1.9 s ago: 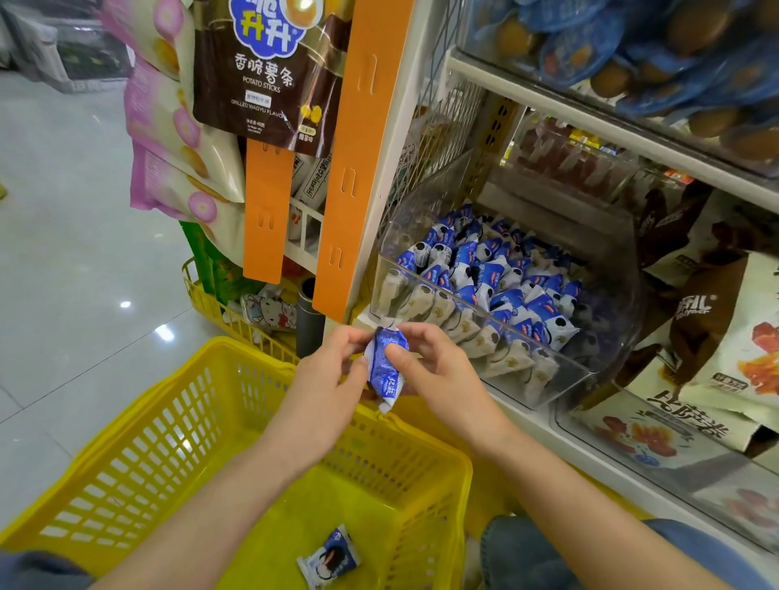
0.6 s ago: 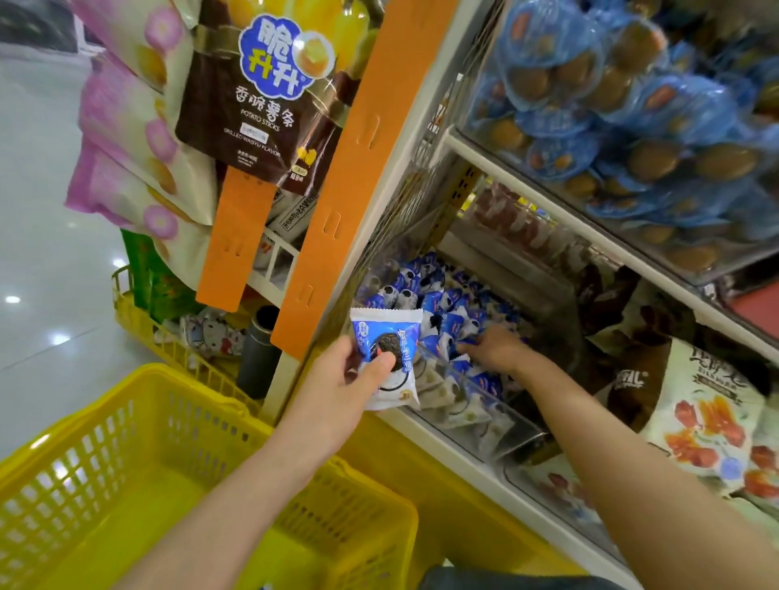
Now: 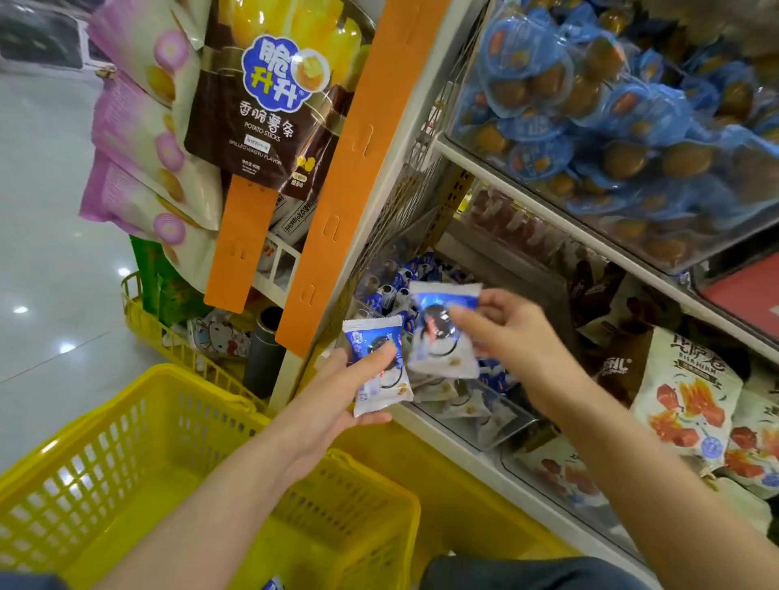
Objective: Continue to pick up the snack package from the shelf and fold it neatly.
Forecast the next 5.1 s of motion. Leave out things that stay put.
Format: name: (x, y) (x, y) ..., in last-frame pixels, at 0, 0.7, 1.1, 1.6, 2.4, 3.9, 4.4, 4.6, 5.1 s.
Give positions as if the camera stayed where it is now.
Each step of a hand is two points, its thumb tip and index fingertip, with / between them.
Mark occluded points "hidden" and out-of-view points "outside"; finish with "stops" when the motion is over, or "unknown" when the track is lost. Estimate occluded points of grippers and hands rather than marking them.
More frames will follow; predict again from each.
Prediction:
blue and white Oreo packet: (379, 362) (394, 368) (483, 309) (477, 341) hidden hidden hidden hidden hidden
blue and white Oreo packet: (443, 330) (415, 327) (367, 351) (373, 350) (376, 364) (354, 393) (349, 430) (352, 438) (328, 386)
left hand: (398, 351)/(396, 338) (419, 378)/(406, 338) (389, 347)/(388, 328) (393, 348)/(390, 328) (397, 355)/(391, 328) (339, 368)/(352, 362) (347, 379)/(354, 399) (349, 380)/(355, 402) (322, 359)/(348, 375)
right hand: (445, 308)/(451, 305) (416, 352)/(399, 344) (481, 297)/(492, 308) (465, 345)/(483, 350) (446, 308)/(462, 327) (358, 428)/(371, 377) (355, 392)/(356, 393) (354, 395)/(359, 393) (344, 416)/(343, 413)

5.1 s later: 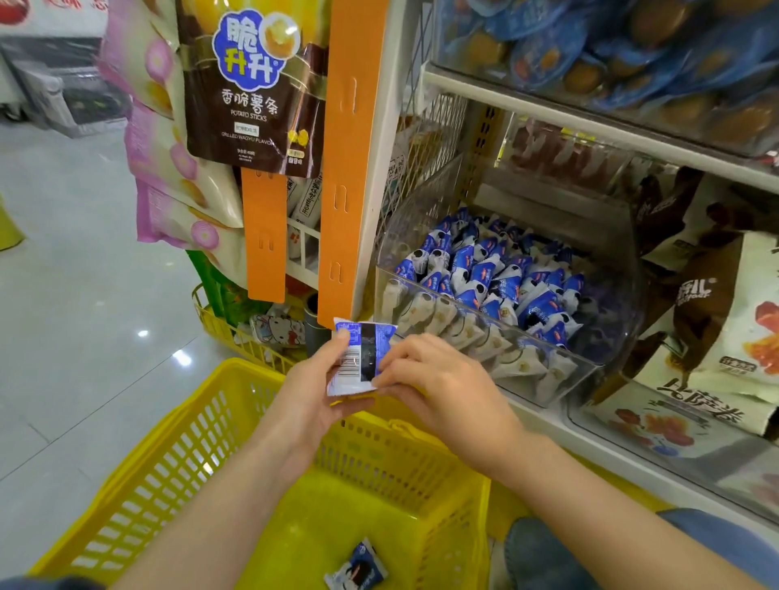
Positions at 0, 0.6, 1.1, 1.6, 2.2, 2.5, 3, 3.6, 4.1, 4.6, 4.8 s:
blue and white Oreo packet: (360, 358) (383, 360) (379, 390) (374, 392) (373, 367) (349, 362) (390, 365) (421, 313) (401, 312) (403, 346) (413, 344)
blue and white Oreo packet: hidden hidden hidden hidden hidden hidden hidden (536, 286) (535, 257) (424, 295) (432, 289)
left hand: (351, 333)/(380, 345) (376, 350)/(369, 333) (372, 362)/(375, 348) (359, 358)/(375, 359) (351, 368)/(354, 352) (332, 344)/(351, 346) (383, 343)/(401, 346) (421, 310)/(418, 283) (399, 305)/(397, 297) (435, 334)/(435, 298) (441, 332)/(440, 297)
right hand: (379, 385)/(378, 382) (401, 344)/(390, 339) (376, 361)/(387, 372) (378, 364)/(382, 374) (366, 361)/(366, 357) (375, 343)/(357, 332) (402, 318)/(398, 339) (529, 289)/(541, 282) (549, 213)/(554, 219) (435, 264)/(435, 266) (433, 304)/(422, 314)

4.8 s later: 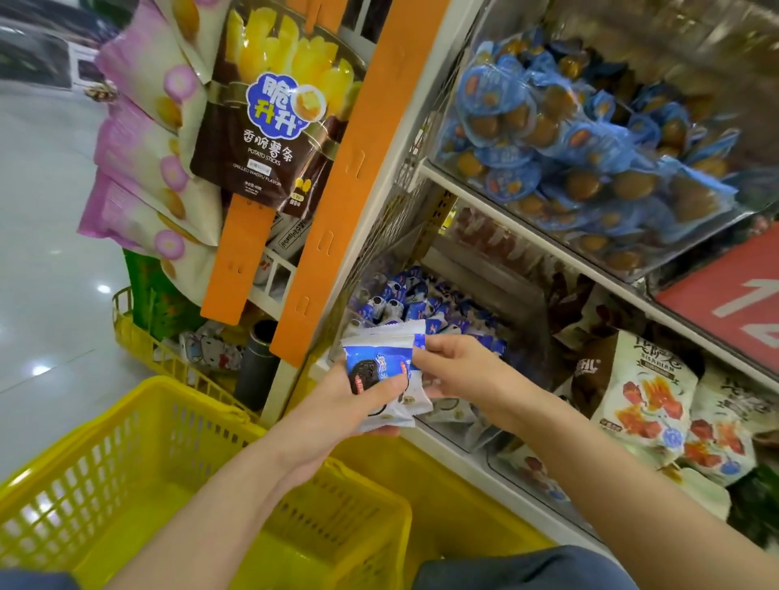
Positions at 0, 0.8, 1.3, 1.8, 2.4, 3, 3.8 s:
blue and white Oreo packet: (379, 383) (480, 351) hidden hidden hidden hidden hidden
blue and white Oreo packet: (402, 337) (370, 365) (365, 362) (377, 376) (355, 438) (363, 379) (345, 439)
left hand: (410, 376)/(408, 345) (387, 351)/(380, 332) (383, 345)/(378, 326) (385, 357)/(386, 337) (354, 383)/(354, 408) (344, 365)/(342, 349) (352, 387)/(357, 400)
right hand: (398, 350)/(387, 357) (482, 351)/(498, 354) (448, 334)/(457, 347) (433, 308)/(423, 309) (357, 396)/(361, 399) (388, 384)/(390, 371) (355, 396)/(358, 400)

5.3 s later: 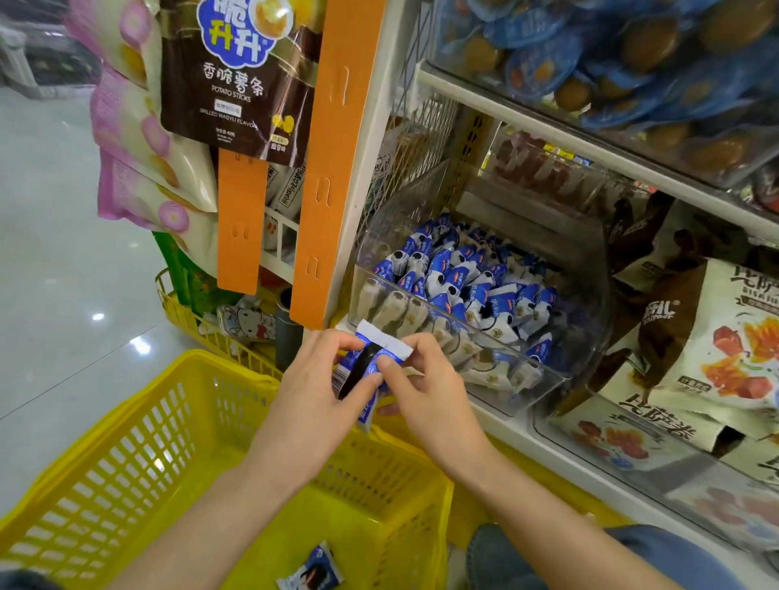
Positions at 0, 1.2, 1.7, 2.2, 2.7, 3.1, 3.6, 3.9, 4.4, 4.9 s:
blue and white Oreo packet: (369, 369) (372, 374) (355, 343) (429, 312) (524, 277) (534, 303) (523, 311) (528, 314) hidden hidden
left hand: (378, 369)/(368, 343) (350, 375)/(357, 374) (374, 356)/(376, 330) (425, 334)/(413, 304) (445, 293)/(440, 255) (432, 288)/(435, 286) (429, 289)/(435, 281) (425, 286)/(433, 283) (426, 287)/(435, 283) (409, 291)/(404, 299)
right hand: (376, 355)/(383, 355) (370, 353)/(366, 349) (374, 354)/(376, 309) (437, 322)/(440, 310) (529, 258)/(544, 256) (526, 301)/(544, 295) (506, 291)/(507, 295) (517, 298)/(516, 301) (496, 301)/(508, 312) (427, 214)/(431, 217)

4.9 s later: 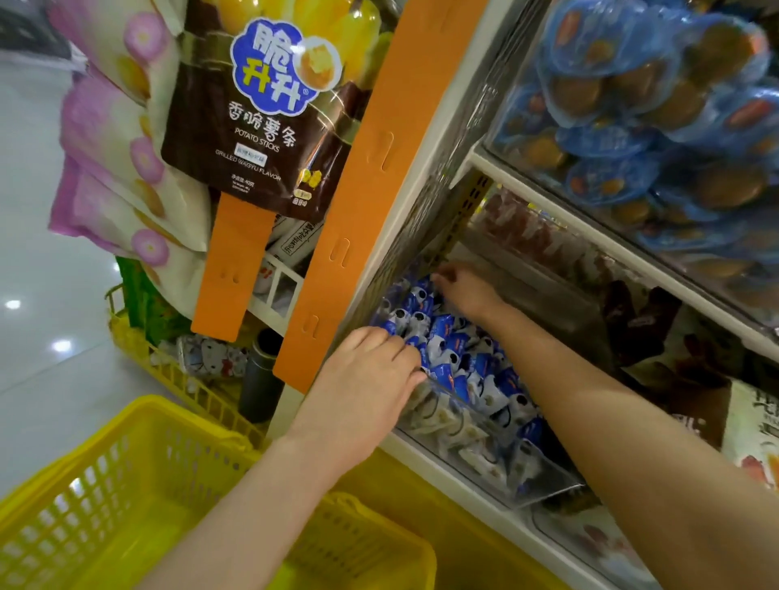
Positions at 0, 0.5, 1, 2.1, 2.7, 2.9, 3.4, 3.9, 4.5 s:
blue and white Oreo packet: hidden hidden (422, 389) (377, 441) (360, 467) (364, 459) (338, 528) (364, 485) (359, 529)
left hand: (426, 374)/(415, 377) (430, 367)/(421, 368) (415, 379)/(414, 381) (365, 462)/(353, 441) (320, 433)/(334, 436) (324, 439)/(330, 452) (346, 454)/(355, 465) (366, 468)/(357, 452) (358, 477)/(369, 503)
right hand: (432, 273)/(434, 273) (438, 253)/(437, 265) (454, 364)/(451, 368) (409, 424)/(409, 427) (361, 482)/(371, 475) (353, 481)/(363, 427) (351, 473)/(348, 481) (387, 438)/(384, 456) (359, 476)/(358, 477)

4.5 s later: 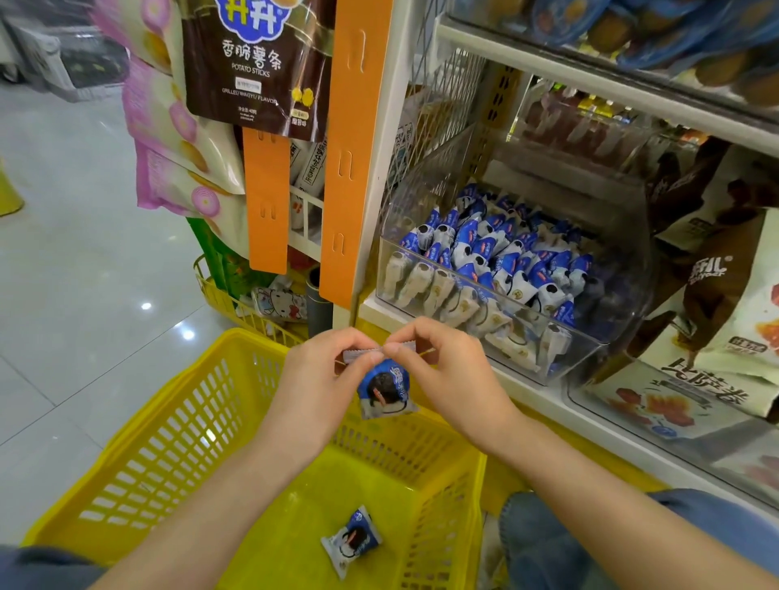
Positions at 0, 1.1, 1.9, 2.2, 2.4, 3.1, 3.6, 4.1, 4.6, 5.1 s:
blue and white Oreo packet: (383, 382) (386, 338) (387, 326) (380, 341) (381, 347) (377, 355) (386, 334) (400, 311) (466, 192) (466, 192)
left hand: (382, 348)/(388, 360) (374, 330)/(382, 321) (373, 340)/(365, 286) (393, 357)/(385, 322) (395, 354)/(383, 331) (358, 330)/(367, 340) (374, 337)/(400, 323) (387, 321)/(393, 301) (402, 242)/(395, 207) (440, 255)/(429, 270)
right hand: (380, 343)/(377, 342) (403, 317)/(411, 302) (397, 340)/(386, 324) (390, 342)/(385, 334) (389, 340)/(385, 346) (376, 348)/(361, 332) (395, 323)/(397, 316) (395, 318)/(395, 295) (461, 192)/(470, 198) (462, 182)/(474, 189)

